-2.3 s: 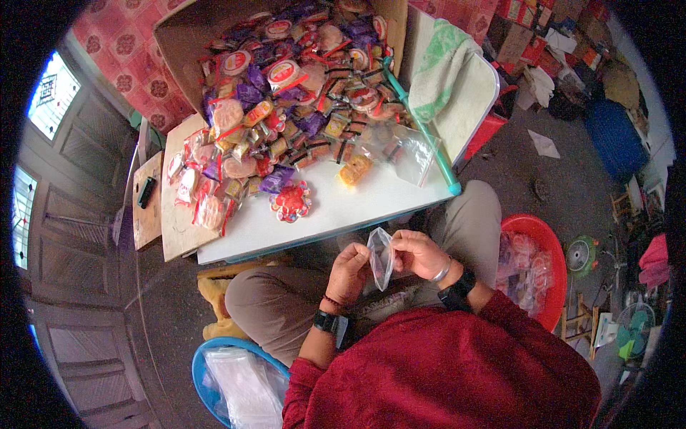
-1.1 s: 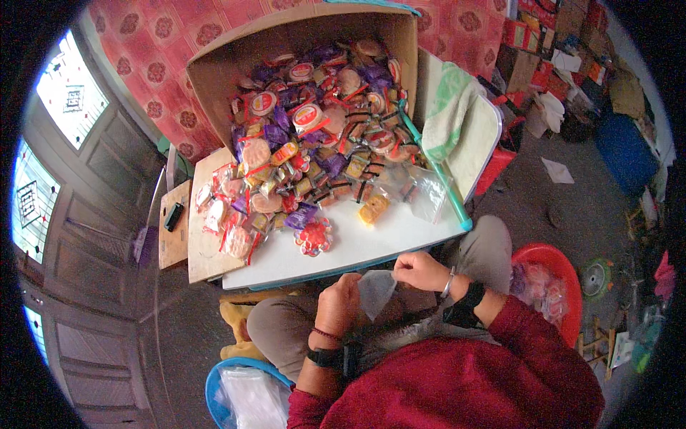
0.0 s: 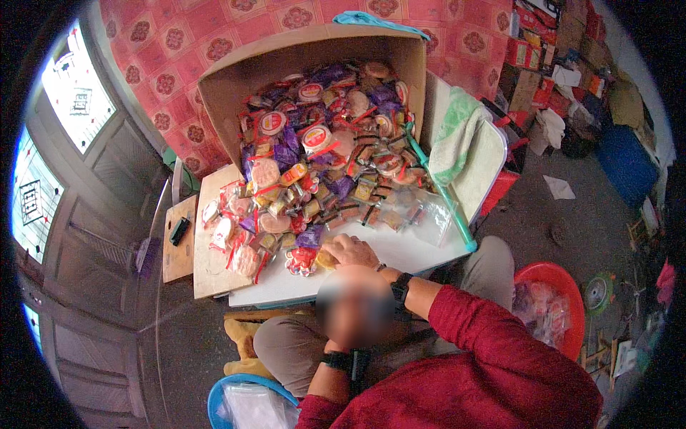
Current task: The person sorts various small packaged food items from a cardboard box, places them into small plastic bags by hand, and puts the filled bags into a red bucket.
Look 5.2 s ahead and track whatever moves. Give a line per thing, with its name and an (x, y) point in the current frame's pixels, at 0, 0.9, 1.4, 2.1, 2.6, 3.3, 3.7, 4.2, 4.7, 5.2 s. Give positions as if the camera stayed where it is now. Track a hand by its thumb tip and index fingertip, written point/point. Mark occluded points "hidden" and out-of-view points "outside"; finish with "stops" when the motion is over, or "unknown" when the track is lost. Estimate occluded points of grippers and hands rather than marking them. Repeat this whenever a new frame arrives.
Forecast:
clear zip bag: hidden (377, 305) (379, 304) (381, 308) (380, 305) (381, 305) (382, 305) (383, 305) (384, 309) (381, 320)
clear zip bag: (420, 214) (420, 214) (420, 214) (420, 214) (422, 214) (316, 231) (302, 236) (307, 241) stops
yellow wrapped snack cake: (327, 258) (340, 242) stops
small square wrapped cake: (369, 214) (366, 234) (375, 255) (382, 291) (377, 314) (377, 313) (379, 312) (379, 313) hidden hidden
left hand: (361, 299)/(362, 292) (365, 295)/(369, 288) (366, 294)/(369, 287) (368, 295)/(372, 292) (369, 294)/(371, 291) (370, 295)/(372, 291) stops
right hand: (338, 261)/(327, 246) (365, 248)/(367, 234) (377, 251)/(382, 255) (381, 298)/(391, 298) (436, 239)/(447, 230) (327, 272)/(308, 245) (340, 256)/(330, 245) (390, 231)/(390, 220) (395, 263)/(396, 255) (382, 304)/(381, 294)

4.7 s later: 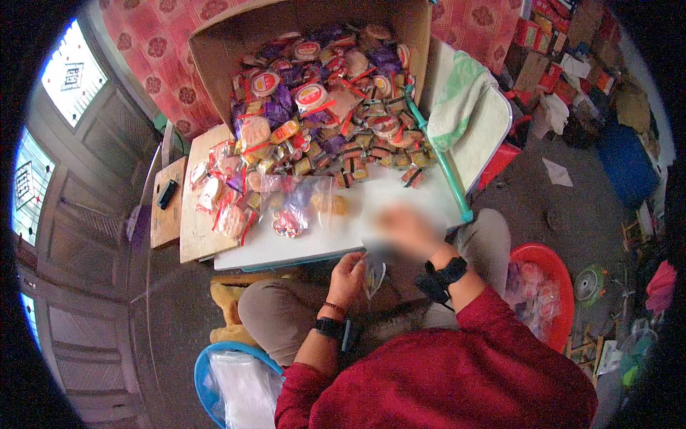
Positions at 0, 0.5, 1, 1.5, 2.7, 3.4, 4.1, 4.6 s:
small square wrapped cake: (412, 176) (412, 176) (408, 181) (397, 208) hidden hidden hidden hidden
small square wrapped cake: hidden hidden hidden hidden (362, 178) (370, 192) (376, 212) (381, 266)
right hand: (387, 228)/(389, 220) (372, 270)/(372, 260) (401, 199)/(407, 175) (393, 221)/(401, 216) (368, 198)/(362, 180) (369, 200)/(380, 186) (372, 221)/(385, 204) (384, 267)/(396, 265)

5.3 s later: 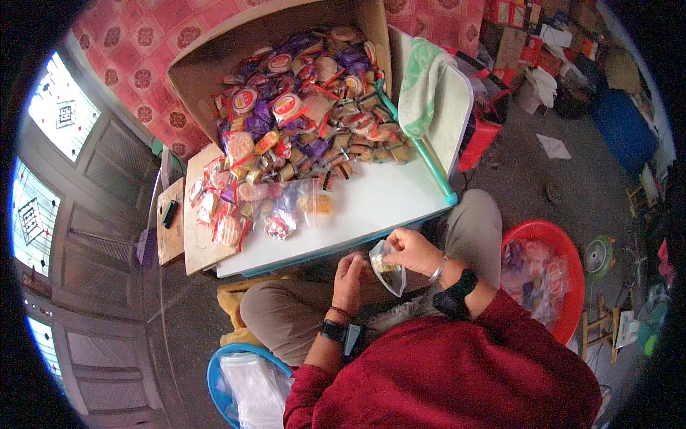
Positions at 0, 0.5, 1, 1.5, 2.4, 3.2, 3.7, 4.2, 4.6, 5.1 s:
clear zip bag: (388, 268) (392, 263) (385, 264) (384, 260) (381, 262) (381, 263) (378, 258) (378, 259) (398, 245) (544, 232)
left hand: (360, 257)/(366, 254) (356, 257)/(379, 257) (356, 261)/(361, 255) (360, 270)/(362, 255) (354, 267)/(360, 259) (357, 267)/(363, 257) (349, 263)/(356, 254) (350, 264)/(361, 254) (345, 262)/(356, 250) (338, 260)/(352, 252)
right hand: (385, 260)/(388, 248) (400, 243)/(394, 241) (398, 246)/(388, 245) (396, 241)/(388, 238) (393, 249)/(389, 244) (392, 251)/(387, 251) (404, 227)/(385, 238) (397, 256)/(382, 251) (407, 244)/(393, 237) (554, 240)/(545, 226)

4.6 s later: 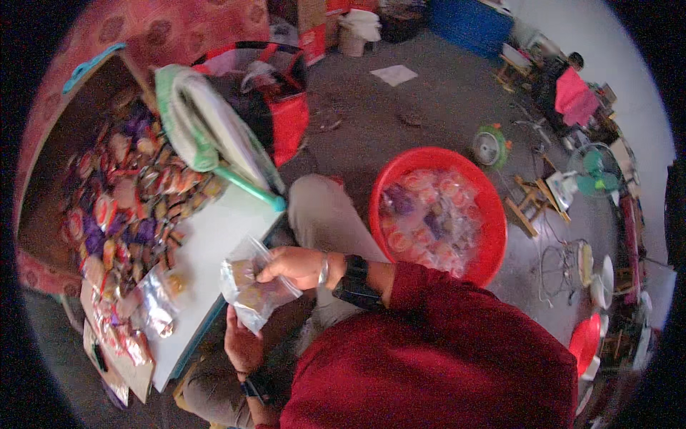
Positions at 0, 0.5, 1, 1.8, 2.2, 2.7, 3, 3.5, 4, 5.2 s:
clear zip bag: (255, 284) (407, 176) (436, 254) hidden hidden hidden hidden hidden hidden hidden
clear zip bag: (153, 300) (153, 300) (153, 300) (153, 300) (153, 300) (153, 300) (153, 300) (157, 311) (211, 305) (249, 306)
left hand: (229, 321)/(234, 302) (226, 321)/(232, 305) (226, 320)/(234, 304) (230, 320)/(238, 307) (237, 318)/(247, 307) (208, 327)/(212, 319) (184, 317)/(187, 309) (177, 323)/(184, 327) (234, 324)/(245, 331) (242, 321)/(246, 321)
right hand: (262, 279)/(247, 280) (422, 178)/(404, 168) (431, 255)/(425, 255) (462, 250)/(461, 250) (402, 189)/(400, 189) (329, 194)/(328, 189) (326, 196)/(326, 192) (316, 202)/(318, 189) (242, 303)/(246, 305) (248, 303)/(259, 308)

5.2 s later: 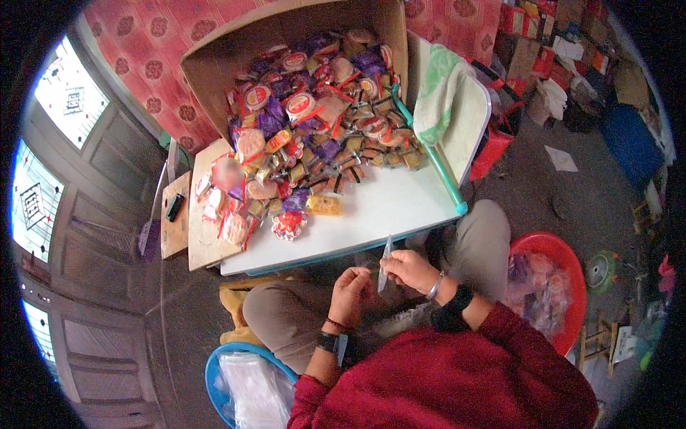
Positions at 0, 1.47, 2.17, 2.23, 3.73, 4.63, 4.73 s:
clear zip bag: (385, 265) (376, 271) (366, 264) (364, 261) (373, 273) (374, 266) (374, 266)
small square wrapped cake: (336, 183) (336, 183) (336, 183) (336, 183) (369, 263) (376, 275) (377, 275)
left hand: (366, 273)/(369, 275) (373, 272)/(376, 274) (345, 262)/(344, 261) (343, 261)/(343, 260) (364, 263)/(363, 263) stops
right hand: (382, 262)/(385, 273) (381, 275)/(382, 278) (386, 255)/(393, 258) (384, 248)/(391, 250) (379, 255)/(388, 252) (375, 216)/(379, 202) (369, 204)/(371, 184)

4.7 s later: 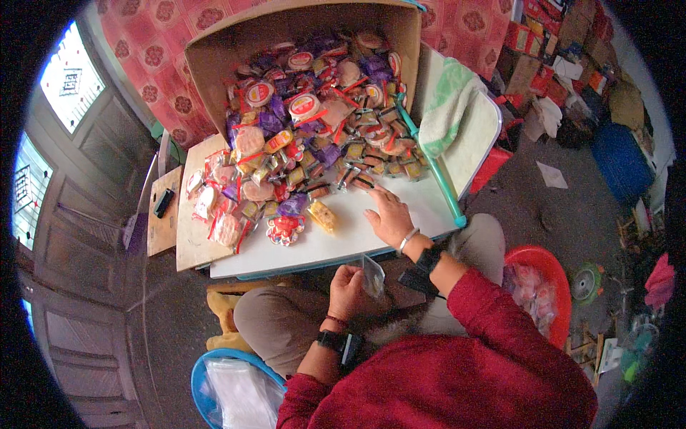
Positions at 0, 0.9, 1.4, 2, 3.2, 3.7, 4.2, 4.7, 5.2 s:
small square wrapped cake: (363, 182) (369, 221) (377, 246) hidden hidden hidden hidden hidden hidden
small square wrapped cake: hidden (347, 179) (347, 179) (347, 179) (340, 190) (354, 209) (366, 224) (372, 279) hidden
right hand: (368, 212)/(372, 192) (368, 236)/(371, 217) (367, 250)/(373, 241) (372, 277)/(378, 275) (346, 208)/(346, 189) (359, 225)/(363, 201) (370, 229)/(374, 222) (375, 279)/(377, 275) (395, 209)/(401, 202)

